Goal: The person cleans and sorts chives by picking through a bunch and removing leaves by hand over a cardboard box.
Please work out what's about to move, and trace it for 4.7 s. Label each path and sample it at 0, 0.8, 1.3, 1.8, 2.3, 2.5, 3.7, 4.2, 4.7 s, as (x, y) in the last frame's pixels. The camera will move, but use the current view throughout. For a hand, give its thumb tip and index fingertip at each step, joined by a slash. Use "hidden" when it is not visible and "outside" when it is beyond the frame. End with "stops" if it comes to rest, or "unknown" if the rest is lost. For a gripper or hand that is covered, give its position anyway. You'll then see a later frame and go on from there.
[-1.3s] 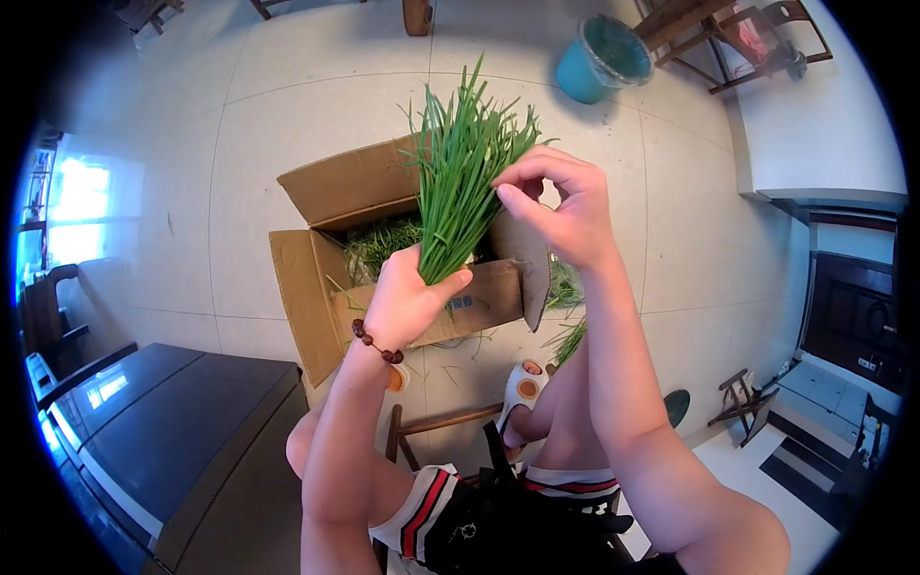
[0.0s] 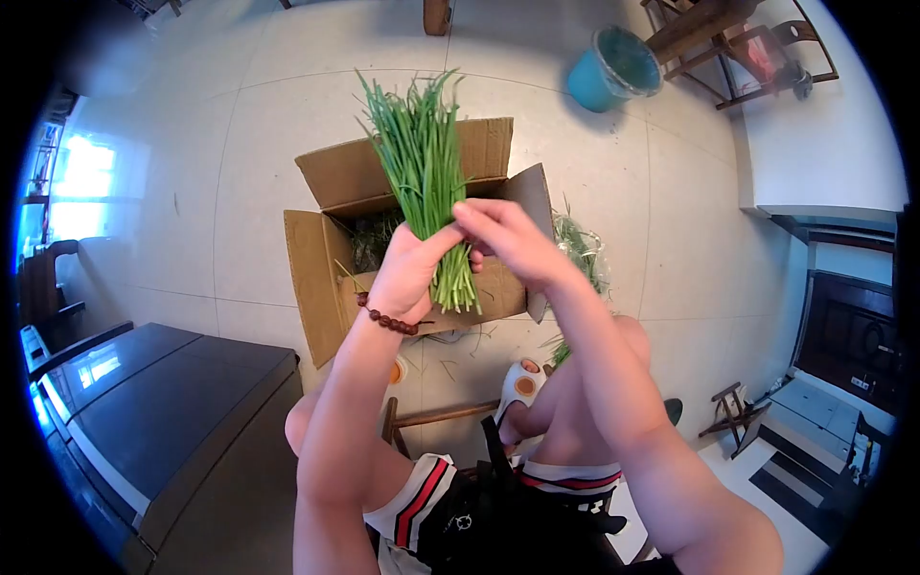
bunch of green chives: (425, 187) (435, 166) (784, 310) (799, 432) (775, 426) (776, 422) (775, 422) (781, 425) (784, 433)
left hand: (461, 221)/(467, 214) (491, 227)/(488, 217) (764, 370)/(766, 348) (773, 468)/(774, 456) (759, 460)/(755, 454) (759, 454)/(752, 451) (773, 430)/(772, 418) (772, 435)/(771, 428) (775, 455)/(787, 445)
right hand: (454, 207)/(447, 237) (472, 293)/(473, 243) (718, 417)/(736, 356) (747, 480)/(757, 456) (736, 460)/(739, 450) (737, 460)/(740, 451) (750, 449)/(746, 450) (753, 455)/(747, 457) (756, 462)/(752, 461)

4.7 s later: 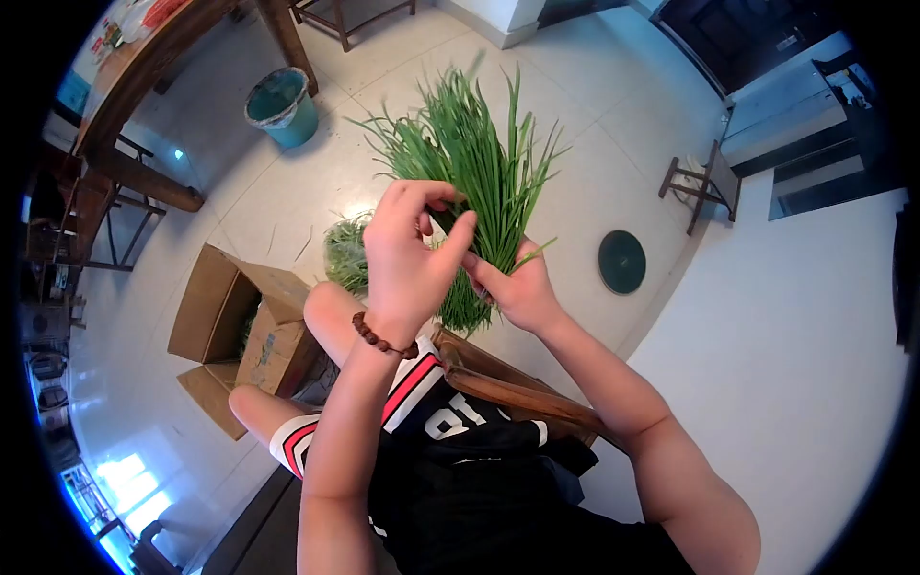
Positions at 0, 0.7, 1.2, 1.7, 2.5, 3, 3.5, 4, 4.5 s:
bunch of green chives: (477, 180) (459, 192) (454, 194) (452, 198) (457, 195) (461, 191) (461, 192) (472, 194) (491, 194)
left hand: (463, 219)/(449, 193) (461, 233)/(459, 225) (441, 226)/(453, 232) (441, 229)/(436, 217) (438, 230)/(426, 208) (422, 227)/(417, 215) (384, 210)/(379, 203) (433, 245)/(450, 255) (369, 186)/(333, 186)
right hand: (468, 252)/(471, 254) (463, 252)/(456, 255) (486, 234)/(463, 223) (461, 258)/(453, 245) (448, 267)/(443, 253) (448, 269)/(442, 257) (455, 266)/(447, 255) (457, 254)/(456, 240) (494, 243)/(496, 234)

